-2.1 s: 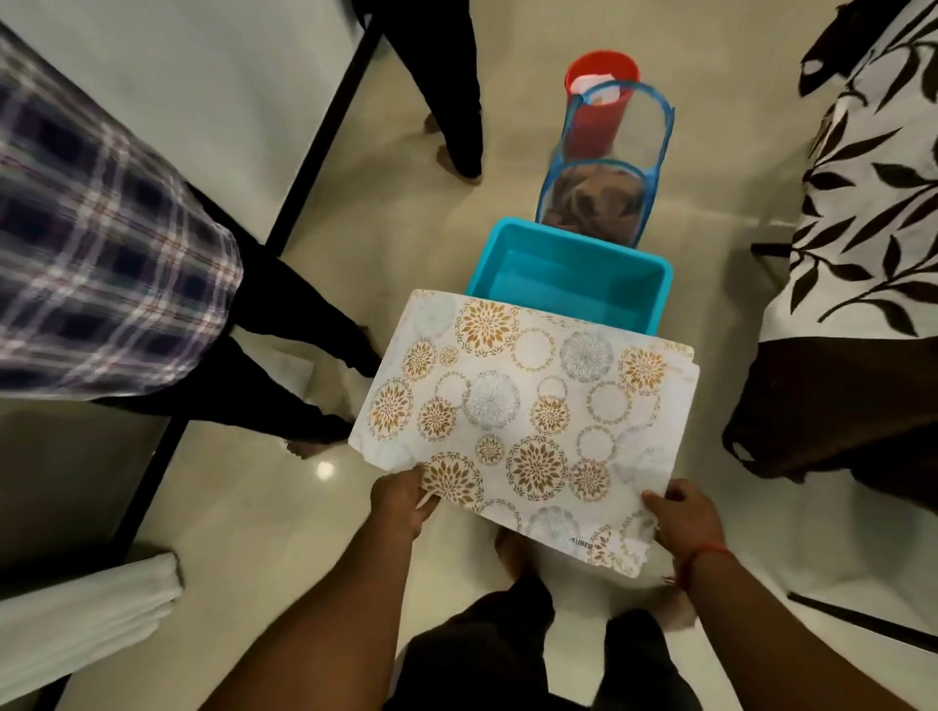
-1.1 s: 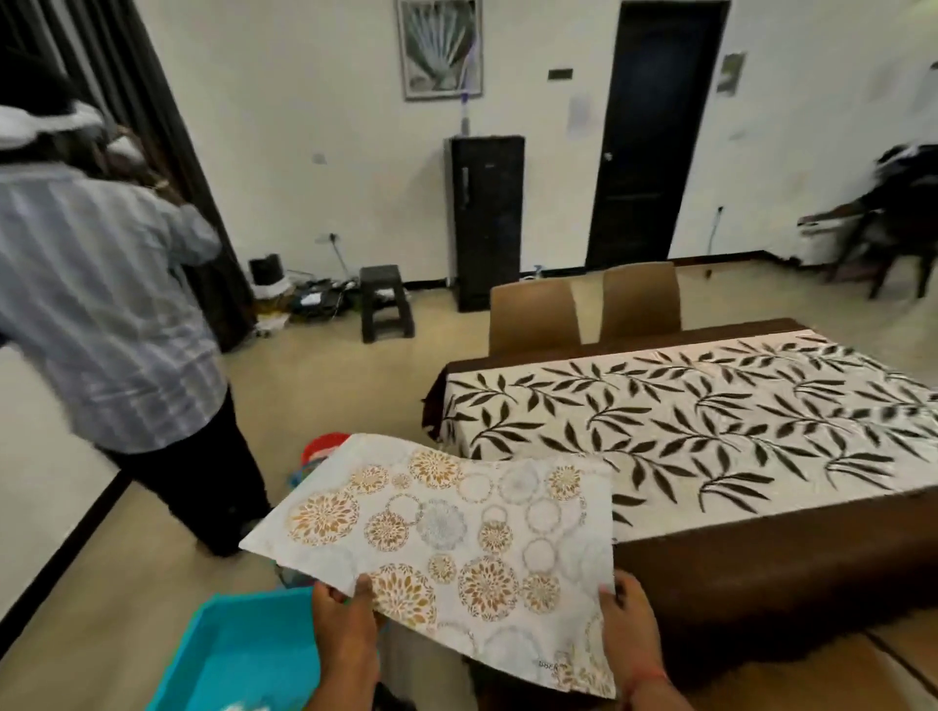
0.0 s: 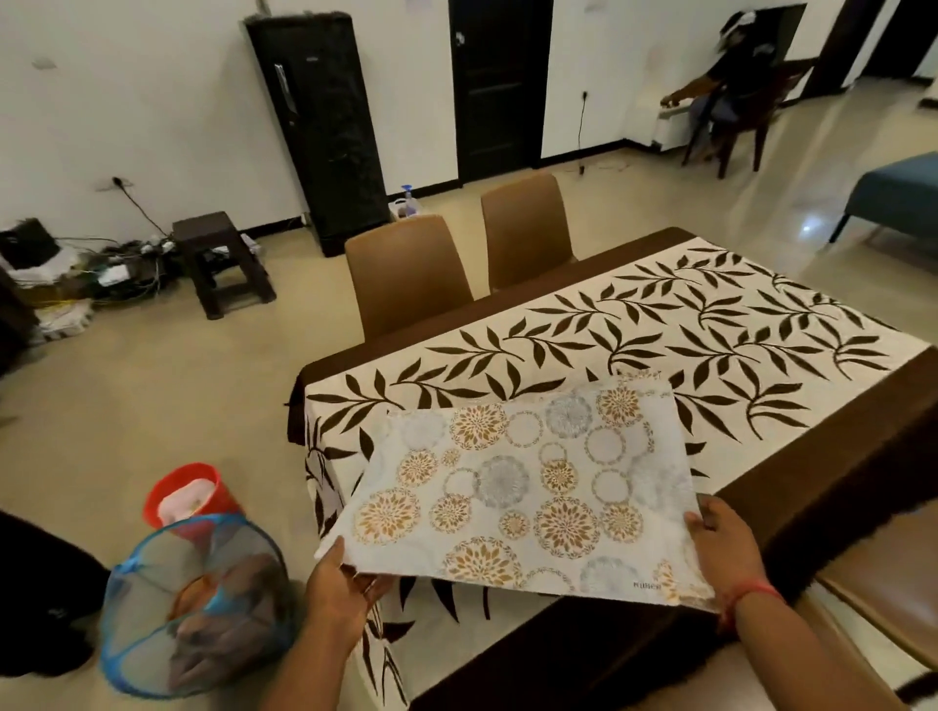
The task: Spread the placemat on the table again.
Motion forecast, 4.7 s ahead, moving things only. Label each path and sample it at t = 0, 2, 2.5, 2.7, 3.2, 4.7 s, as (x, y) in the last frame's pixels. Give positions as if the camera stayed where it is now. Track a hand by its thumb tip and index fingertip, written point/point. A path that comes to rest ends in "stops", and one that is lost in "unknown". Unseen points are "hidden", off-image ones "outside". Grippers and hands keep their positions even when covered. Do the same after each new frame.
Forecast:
white floral placemat: (520, 495) hidden (461, 529) stops
white floral placemat: hidden hidden hidden (583, 454) (579, 532) outside

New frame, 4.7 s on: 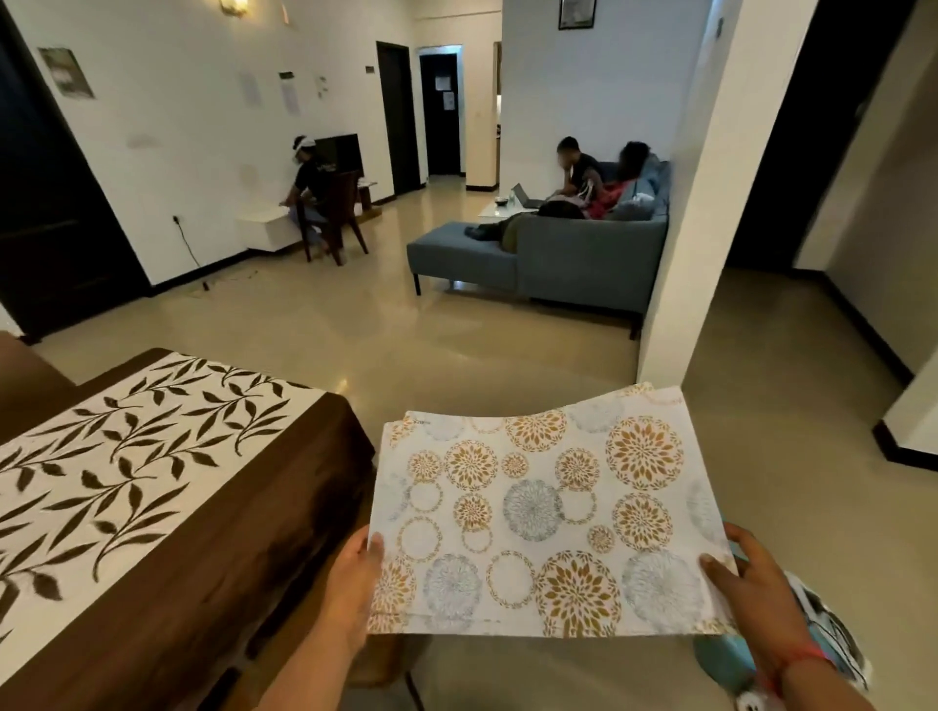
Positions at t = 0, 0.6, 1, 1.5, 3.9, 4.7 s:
white floral placemat: hidden hidden hidden hidden (217, 437) (197, 429)
white floral placemat: (542, 520) (523, 339) (453, 310) (356, 309) (106, 392) (90, 383)
left hand: (383, 540)/(391, 532) (432, 377)/(432, 377) (391, 357)/(387, 358) (323, 359)/(320, 367) (255, 386)/(253, 385) (191, 391)/(193, 396)
right hand: (701, 564)/(704, 529) (606, 336)/(602, 324) (515, 295)/(514, 288) (397, 286)/(392, 283) (137, 357)/(121, 362) (62, 363)/(52, 366)

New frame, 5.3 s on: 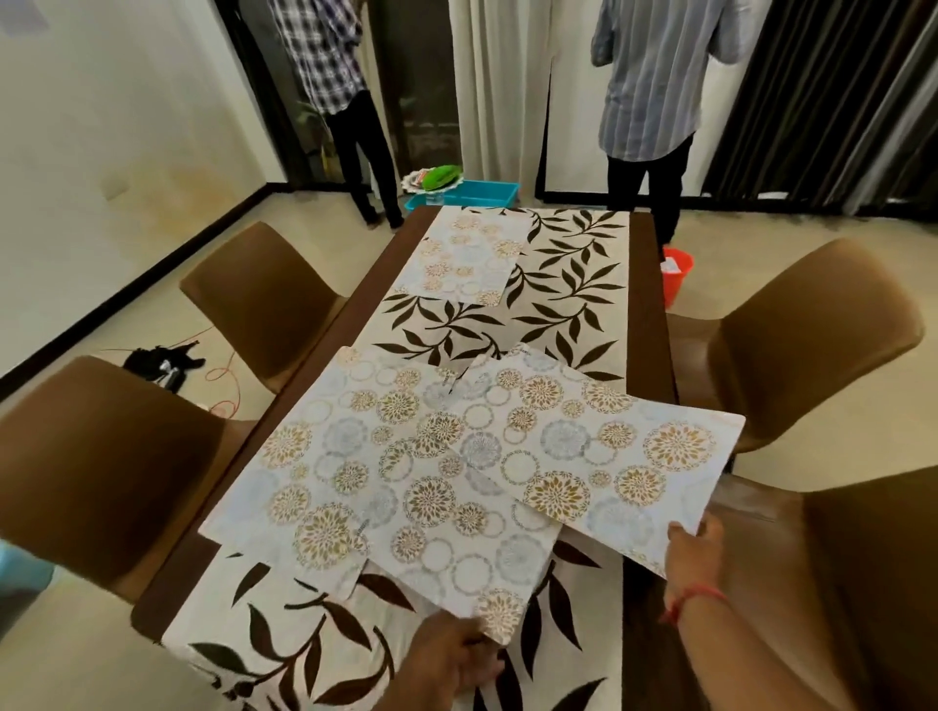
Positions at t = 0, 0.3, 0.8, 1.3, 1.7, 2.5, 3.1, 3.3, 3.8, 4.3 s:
white floral placemat: (315, 462) (315, 462) (315, 462) (315, 462) (315, 462) (323, 461) (342, 430) stops
white floral placemat: (454, 513) (477, 525) (514, 545) (517, 540) (528, 571) (572, 372) stops
white floral placemat: (586, 452) (606, 477) (639, 537) (658, 516) (627, 492) (546, 477) (692, 516) (886, 612) outside outside
left hand: (486, 622)/(483, 613) (493, 637)/(503, 646) (562, 681)/(576, 694) (568, 692)/(574, 696) (461, 624)/(458, 662) (332, 559)/(331, 521) (572, 573)/(580, 582) outside/(850, 686) outside outside
right hand: (669, 524)/(680, 506) (703, 570)/(714, 549) (744, 663)/(762, 634) (757, 635)/(768, 608) (711, 593)/(726, 570) (592, 589)/(612, 570) outside/(847, 691) outside outside outside

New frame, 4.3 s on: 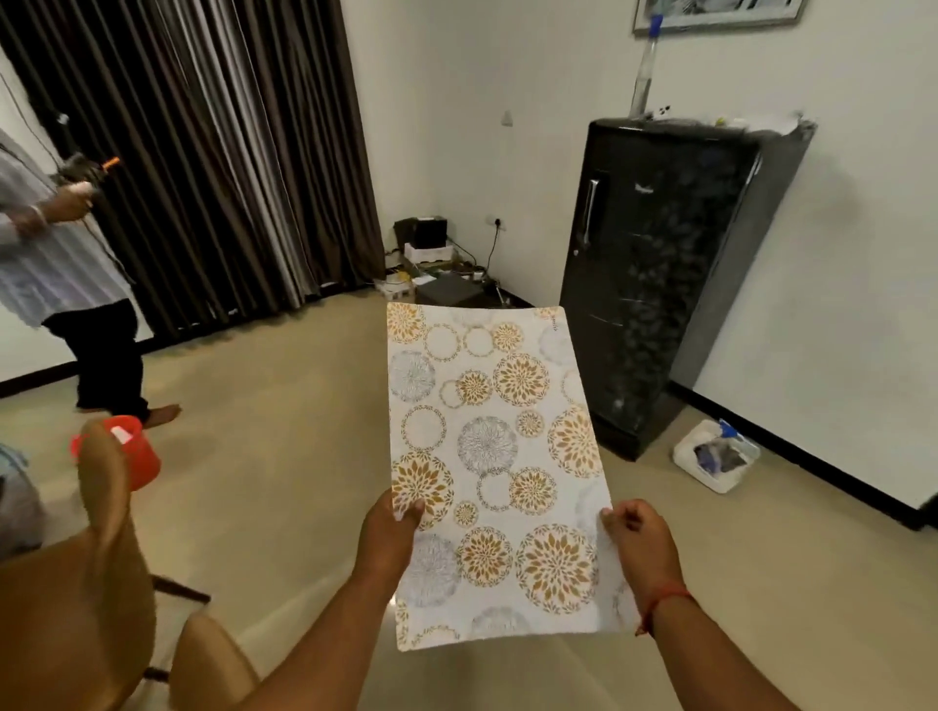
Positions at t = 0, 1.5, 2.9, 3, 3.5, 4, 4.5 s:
white floral placemat: (495, 466) (41, 339) outside outside outside outside outside
left hand: (422, 499)/(422, 487) (16, 364)/(11, 364) outside outside outside outside outside
right hand: (602, 511)/(610, 527) (110, 306)/(100, 307) outside outside outside outside outside

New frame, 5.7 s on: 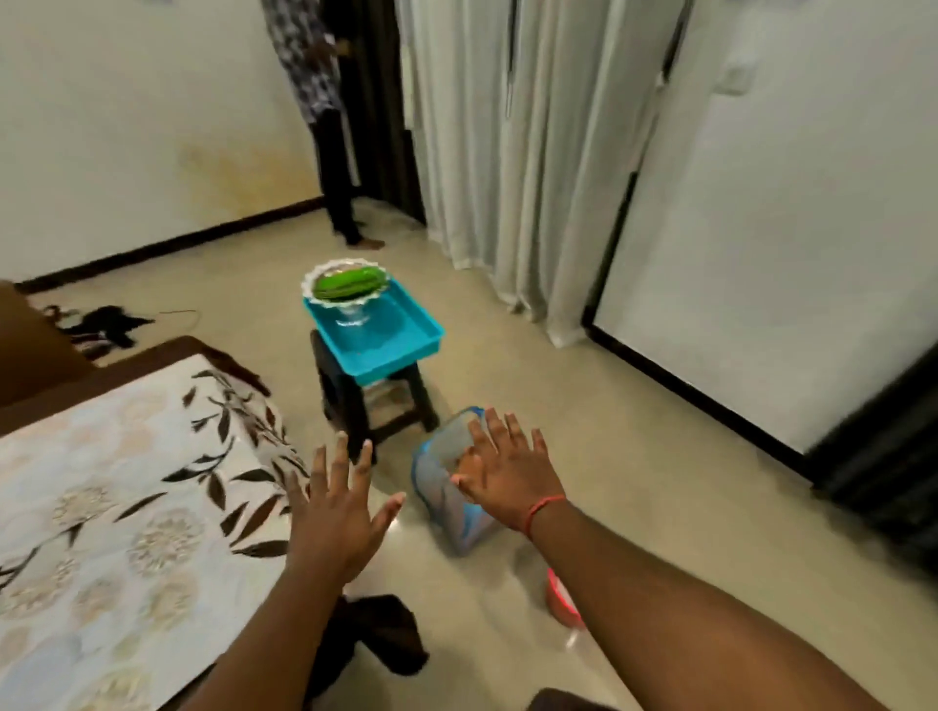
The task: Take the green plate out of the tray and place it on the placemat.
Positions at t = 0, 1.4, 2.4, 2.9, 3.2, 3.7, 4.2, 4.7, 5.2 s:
stack of green leaf-shaped plates: (349, 283) (349, 283) (349, 283) (363, 287) (366, 299) (369, 299) (352, 263) (263, 184) (215, 165)
left hand: (398, 493)/(364, 454) (676, 284)/(652, 265) (420, 226)/(392, 251) (374, 268)/(371, 276) (366, 274)/(370, 283) (373, 275)/(371, 283) (362, 241)/(356, 240) (280, 157)/(272, 156) (231, 137)/(225, 137)
right hand: (457, 477)/(474, 422) (718, 279)/(712, 272) (428, 217)/(411, 210) (369, 253)/(353, 255) (361, 267)/(355, 272) (367, 269)/(359, 276) (351, 226)/(346, 228) (278, 144)/(271, 144) (228, 130)/(218, 128)

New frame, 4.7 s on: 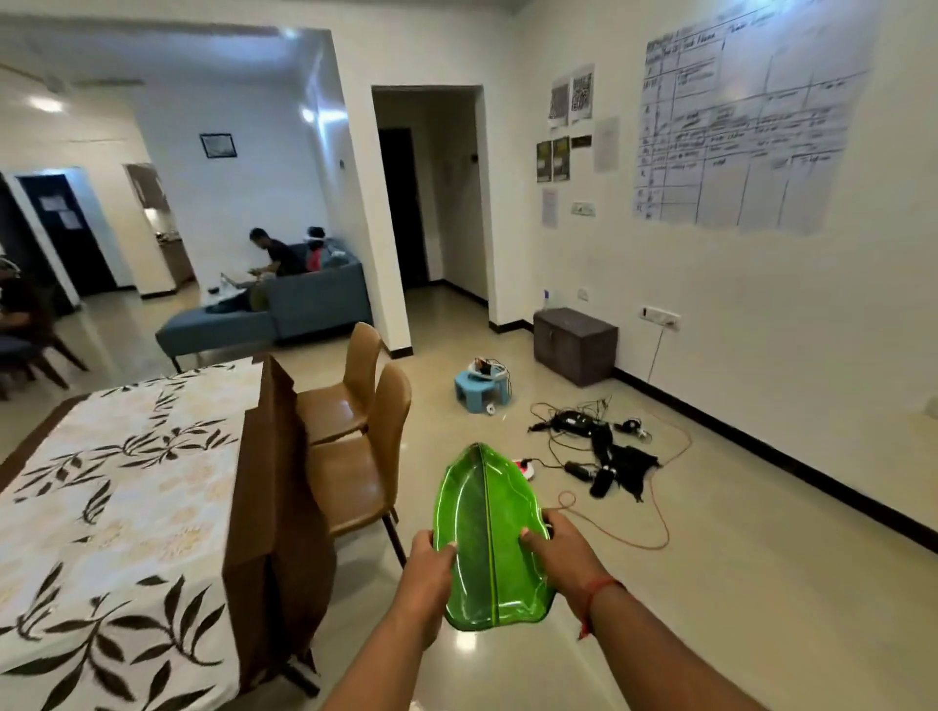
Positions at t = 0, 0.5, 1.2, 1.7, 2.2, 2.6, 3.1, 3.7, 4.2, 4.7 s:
stack of green leaf-shaped plates: (488, 540) (574, 451) (415, 391) (278, 441) (134, 553) (97, 605) (103, 573) (174, 509) (326, 363) (421, 323)
green leaf-shaped plate: hidden hidden hidden hidden (167, 477) (159, 496) (162, 515) (164, 473) (164, 473) hidden
left hand: (455, 549)/(456, 535) (556, 451)/(552, 444) (402, 387)/(396, 388) (265, 426)/(260, 440) (109, 543)/(107, 549) (70, 589)/(68, 604) (76, 560)/(76, 566) (145, 498)/(138, 506) (310, 355)/(304, 355) (409, 312)/(404, 313)
right hand: (523, 534)/(522, 519) (606, 439)/(600, 426) (434, 372)/(428, 369) (298, 408)/(298, 408) (182, 454)/(181, 457) (183, 504)/(170, 499) (181, 518)/(187, 521) (182, 459)/(193, 471) (342, 348)/(342, 342) (435, 310)/(435, 308)

